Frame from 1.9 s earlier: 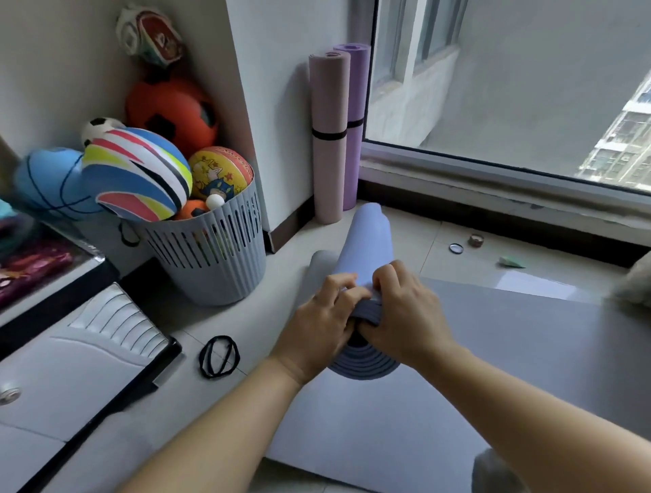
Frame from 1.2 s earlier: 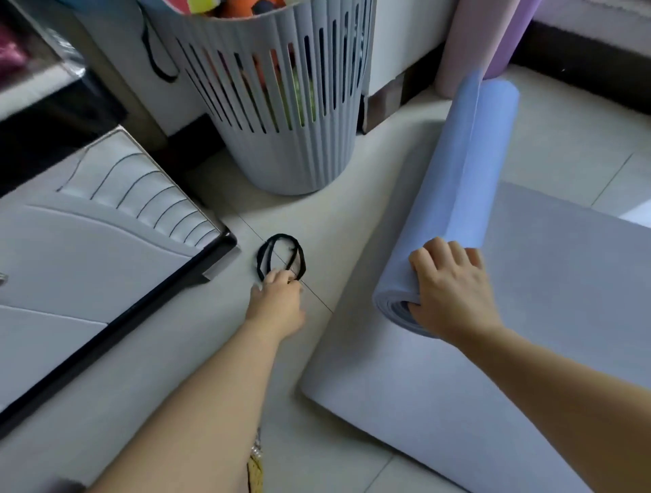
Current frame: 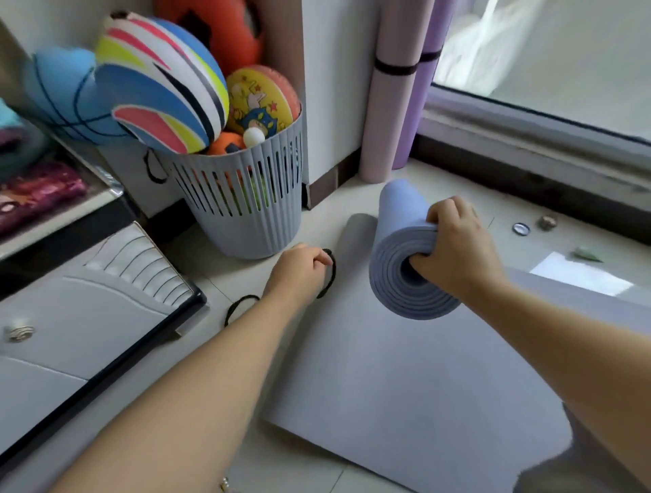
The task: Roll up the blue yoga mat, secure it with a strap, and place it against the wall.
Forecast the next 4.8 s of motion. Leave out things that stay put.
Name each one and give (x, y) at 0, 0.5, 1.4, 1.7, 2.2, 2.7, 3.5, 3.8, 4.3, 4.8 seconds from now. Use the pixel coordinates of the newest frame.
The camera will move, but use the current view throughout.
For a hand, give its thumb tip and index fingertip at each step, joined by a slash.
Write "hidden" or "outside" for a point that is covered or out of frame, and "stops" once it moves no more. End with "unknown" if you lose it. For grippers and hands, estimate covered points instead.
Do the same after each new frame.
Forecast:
black elastic strap: (328, 272) outside hidden hidden hidden hidden hidden hidden hidden hidden

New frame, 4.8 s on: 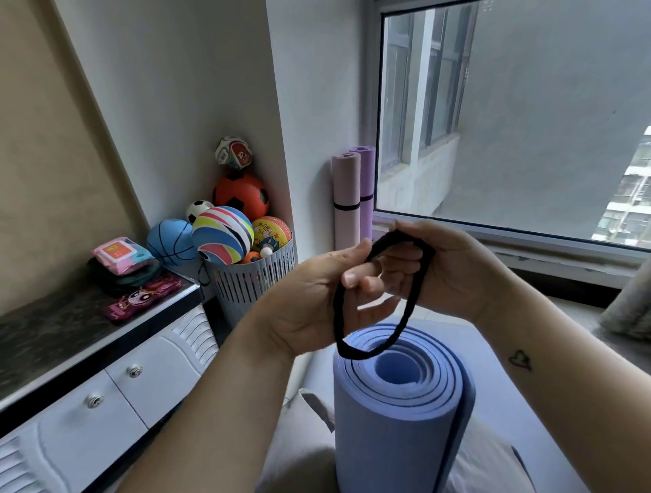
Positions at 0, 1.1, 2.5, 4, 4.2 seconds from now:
black elastic strap: (381, 295) (399, 235) (374, 239) (342, 362) (362, 372)
left hand: (373, 242)/(390, 257) (284, 241)/(287, 251) (281, 226)/(299, 234) (311, 334)/(285, 327) (328, 326)/(294, 329)
right hand: (400, 226)/(414, 245) (434, 233)/(420, 241) (459, 206)/(466, 235) (400, 411)/(431, 421) (436, 424)/(457, 433)

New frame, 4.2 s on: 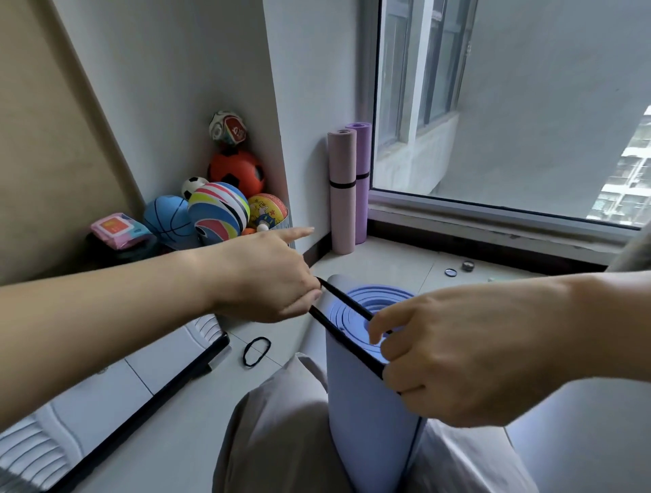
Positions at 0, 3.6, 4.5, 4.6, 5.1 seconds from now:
blue yoga mat: (368, 407) (374, 411) (400, 381) (403, 381) (383, 397)
black elastic strap: (351, 325) outside (384, 459) (382, 465) (360, 479)
left hand: (320, 286)/(288, 290) (331, 484)/(314, 464) (368, 462)/(368, 452) (364, 462)/(364, 455) (318, 460)/(315, 462)
right hand: (416, 368)/(435, 375) outside/(392, 468) (414, 477)/(410, 462) (409, 485)/(401, 470) (429, 468)/(427, 462)

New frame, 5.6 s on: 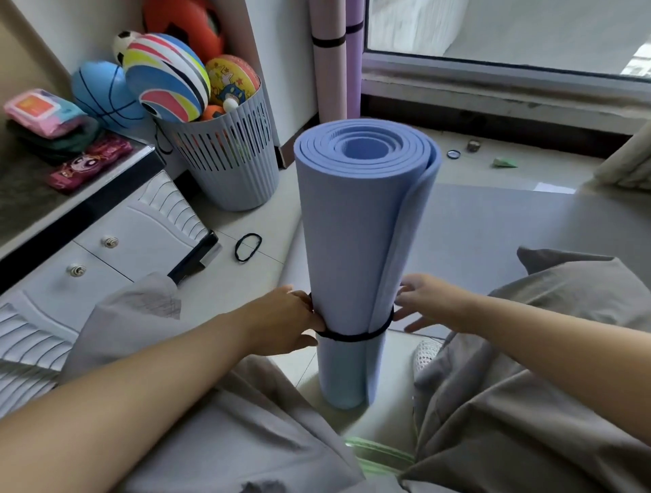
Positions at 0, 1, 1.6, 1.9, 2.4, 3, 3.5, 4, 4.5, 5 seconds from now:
blue yoga mat: (356, 269) (342, 274) (351, 273) (334, 283) (331, 302) outside (303, 18) (305, 31) (294, 23) (307, 31)
black elastic strap: (352, 336) (354, 310) (359, 302) (335, 311) (328, 350) (323, 113) (309, 88) (311, 72) (305, 64) (305, 64)
left hand: (319, 338)/(331, 330) (334, 306)/(334, 314) (343, 281)/(348, 276) (303, 144)/(295, 146) (305, 169)/(316, 176) outside outside outside (296, 29)/(292, 15) (307, 118)/(306, 113)
right hand: (392, 300)/(377, 301) (342, 188)/(339, 114) (338, 177)/(355, 112) (357, 187)/(331, 127) (369, 254)/(327, 179) (352, 53)/outside (319, 47)/(315, 11) (305, 7)/outside (305, 2)/outside (324, 110)/(318, 91)

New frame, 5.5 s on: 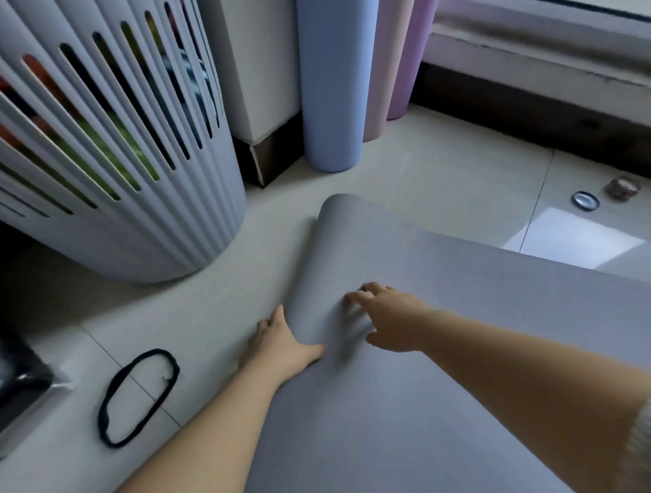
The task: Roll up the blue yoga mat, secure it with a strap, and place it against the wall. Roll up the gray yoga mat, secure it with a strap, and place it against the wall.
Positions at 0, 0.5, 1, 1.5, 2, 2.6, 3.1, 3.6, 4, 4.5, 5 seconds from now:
gray yoga mat: (448, 386) (511, 409) hidden hidden hidden hidden hidden hidden hidden hidden hidden
left hand: (325, 347)/(274, 303) (374, 334)/(376, 291) unknown
right hand: (368, 328)/(344, 289) (416, 308)/(372, 263) unknown

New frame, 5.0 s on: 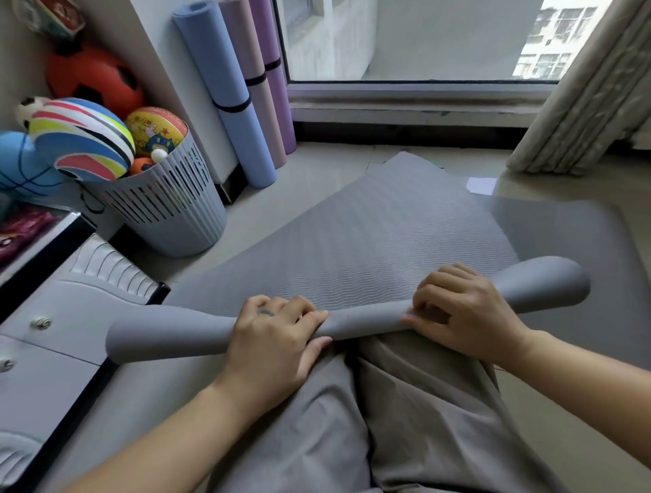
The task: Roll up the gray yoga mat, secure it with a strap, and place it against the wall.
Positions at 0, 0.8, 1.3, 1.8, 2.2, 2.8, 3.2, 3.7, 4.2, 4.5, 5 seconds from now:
gray yoga mat: (371, 259) (378, 265) (373, 258) (371, 258) (376, 258) (365, 257) (379, 281) (378, 280) (375, 274) (380, 271) (369, 304)
left hand: (329, 335)/(320, 319) (318, 332)/(327, 310) (313, 308)/(304, 307) (283, 301)/(278, 313) (291, 358)/(280, 311) (312, 293)/(304, 268) (315, 343)/(323, 305) (315, 322)/(296, 321) (333, 310)/(327, 282) (335, 307)/(329, 274) (301, 350)/(322, 307)
right hand: (399, 311)/(419, 305) (423, 314)/(410, 311) (409, 291)/(417, 291) (437, 294)/(431, 286) (432, 289)/(417, 283) (442, 273)/(449, 272) (433, 337)/(426, 316) (419, 301)/(426, 297) (402, 314)/(417, 288) (388, 307)/(406, 273) (402, 349)/(413, 310)

